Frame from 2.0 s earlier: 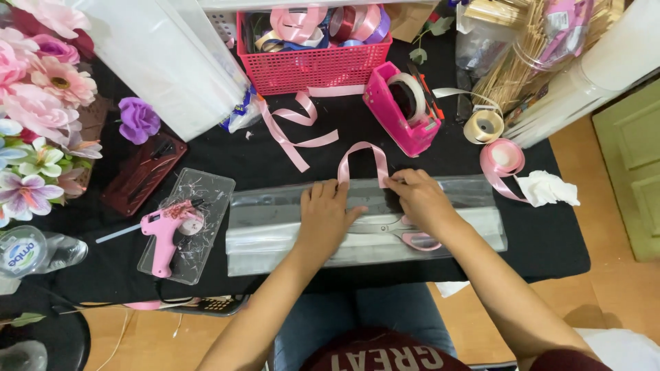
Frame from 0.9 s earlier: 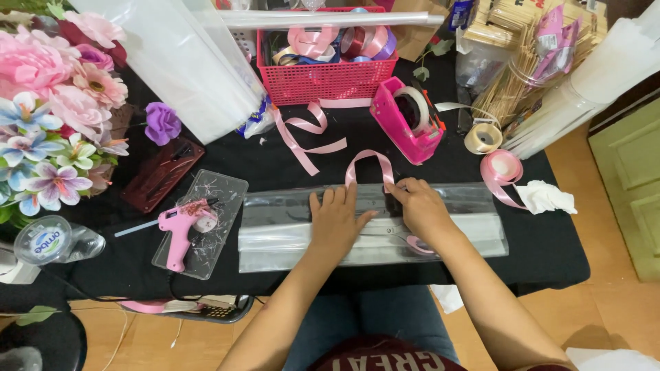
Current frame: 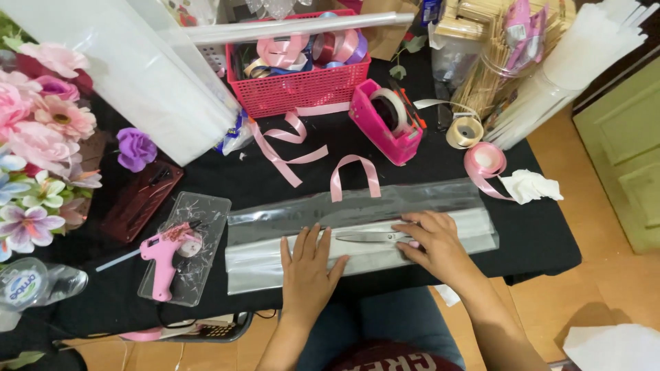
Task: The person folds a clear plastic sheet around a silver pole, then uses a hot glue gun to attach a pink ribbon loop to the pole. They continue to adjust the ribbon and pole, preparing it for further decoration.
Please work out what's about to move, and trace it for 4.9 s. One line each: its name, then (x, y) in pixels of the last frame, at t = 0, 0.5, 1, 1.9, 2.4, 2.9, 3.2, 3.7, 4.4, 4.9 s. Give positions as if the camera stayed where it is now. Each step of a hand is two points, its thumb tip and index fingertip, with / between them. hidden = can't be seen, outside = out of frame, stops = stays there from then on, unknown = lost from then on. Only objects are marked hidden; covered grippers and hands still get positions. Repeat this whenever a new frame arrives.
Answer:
clear plastic sheet with pink ribbon handle: (363, 235) (352, 238) (358, 236) (357, 234) (361, 241) (366, 233) (364, 239) (366, 246) (362, 254) (418, 159)
pink-handled scissors: (391, 237) (479, 214) (515, 218) (531, 244) stops
left hand: (346, 256)/(327, 231) (344, 257)/(327, 232) (342, 256)/(327, 232) (274, 278)/(224, 274) (247, 278)/(205, 262) (257, 280)/(202, 241) (245, 275)/(194, 243) (247, 290)/(228, 253) (235, 306)/(209, 293) (441, 330)/(411, 269)
right hand: (399, 246)/(395, 230) (484, 227)/(488, 214) (521, 228)/(525, 220) (418, 251)/(414, 233) (494, 219)/(513, 194) (507, 228)/(529, 185) (501, 222)/(516, 189) (431, 182)/(414, 175) (396, 219)/(393, 218) (440, 197)/(436, 201)

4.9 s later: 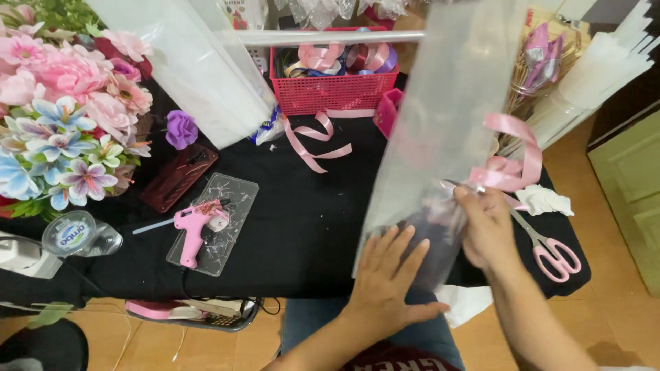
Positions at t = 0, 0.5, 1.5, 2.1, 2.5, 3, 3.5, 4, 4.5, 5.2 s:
clear plastic sheet with pink ribbon handle: (438, 149) (421, 196) (386, 213) (384, 211) (389, 204) (378, 185) (366, 191) (378, 190) (363, 192) (366, 196)
left hand: (449, 304)/(426, 245) (370, 254)/(378, 240) (314, 194)/(317, 195) (307, 179)/(311, 170) (313, 162)/(315, 162) (283, 89)/(285, 98) (365, 276)/(365, 248) (284, 261)/(298, 246) (231, 266)/(254, 248) (336, 263)/(349, 261)
right hand: (455, 188)/(451, 191) (413, 234)/(424, 229) (404, 223)/(404, 190) (387, 214)/(388, 180) (404, 210)/(407, 208) (404, 238)/(394, 237) (383, 258)/(373, 240) (470, 258)/(460, 244) (483, 257)/(471, 245) (464, 263)/(454, 250)

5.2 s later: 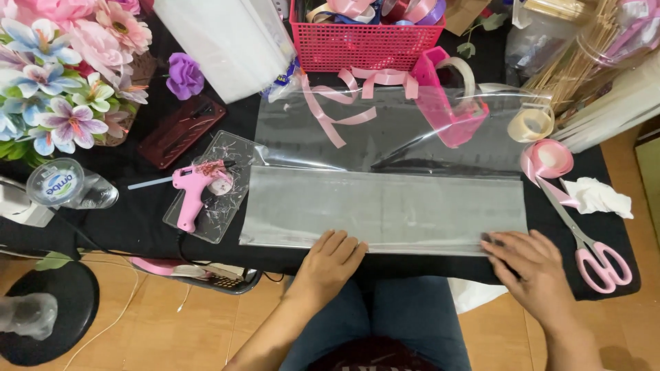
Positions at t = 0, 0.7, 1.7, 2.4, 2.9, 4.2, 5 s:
clear plastic sheet with pink ribbon handle: (388, 173) (405, 172) (397, 176) (399, 176) stops
left hand: (346, 246)/(361, 246) (304, 253)/(302, 241) (378, 262)/(380, 249) (376, 247)/(381, 248) (352, 254)/(356, 246) (275, 246)/(293, 247) (277, 235)/(284, 239)
right hand: (492, 261)/(483, 245) (513, 255)/(504, 249) (504, 249)/(504, 250) (437, 249)/(435, 246) (448, 252)/(445, 248) (519, 263)/(507, 255) (505, 262)/(505, 256)

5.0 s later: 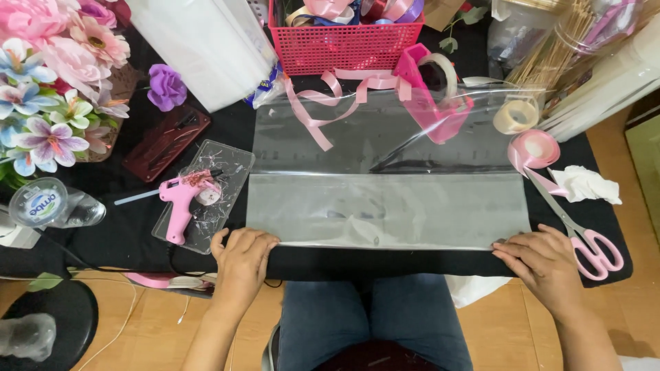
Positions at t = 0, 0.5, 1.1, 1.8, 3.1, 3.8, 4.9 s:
left hand: (268, 241)/(276, 244) (265, 238)/(273, 244) (269, 242)/(269, 247) (366, 249)/(364, 250) (330, 259)/(352, 245) (346, 246)/(349, 247) (319, 242)/(318, 242)
right hand: (498, 254)/(498, 249) (490, 246)/(496, 245) (503, 238)/(497, 240) (496, 234)/(494, 239) (422, 252)/(417, 245) (494, 244)/(492, 229) (421, 244)/(422, 246)

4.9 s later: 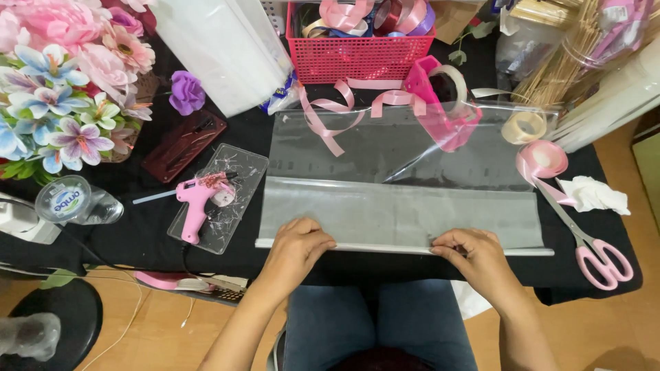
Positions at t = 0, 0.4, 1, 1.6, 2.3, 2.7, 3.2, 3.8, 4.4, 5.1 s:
left hand: (333, 244)/(332, 244) (332, 238)/(328, 242) (333, 239)/(332, 243) (337, 253)/(338, 247) (329, 250)/(328, 249) (314, 248)/(314, 242) (314, 250)/(323, 244) (321, 241)/(322, 241) (326, 238)/(324, 239) (326, 235)/(326, 236)
right hand: (433, 249)/(434, 251) (463, 251)/(457, 248) (510, 251)/(507, 249) (506, 261)/(503, 255) (508, 255)/(490, 251) (499, 251)/(491, 247) (499, 249)/(482, 246) (485, 249)/(476, 243) (482, 251)/(481, 248) (479, 249)/(473, 242)

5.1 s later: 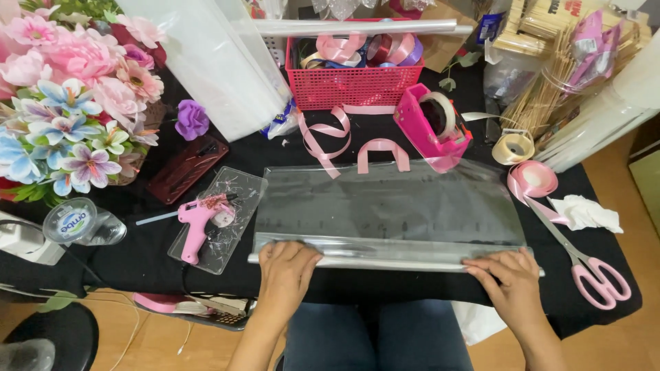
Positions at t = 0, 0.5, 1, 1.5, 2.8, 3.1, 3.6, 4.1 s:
clear plastic sheet with pink ribbon handle: (392, 216) (392, 221) (388, 226) (388, 226) (388, 222) (388, 219) (389, 234) (391, 231)
left hand: (319, 257)/(320, 258) (328, 272)/(321, 264) (357, 264)/(353, 265) (365, 267)/(354, 265) (380, 252)/(375, 253) (386, 248)/(383, 244) (384, 258)/(384, 255) (379, 252)/(383, 244)
right hand: (471, 270)/(465, 263) (468, 268)/(462, 263) (462, 267)/(457, 265) (407, 270)/(397, 263) (398, 267)/(396, 253) (404, 249)/(399, 246) (404, 266)/(407, 253) (406, 259)/(404, 247)

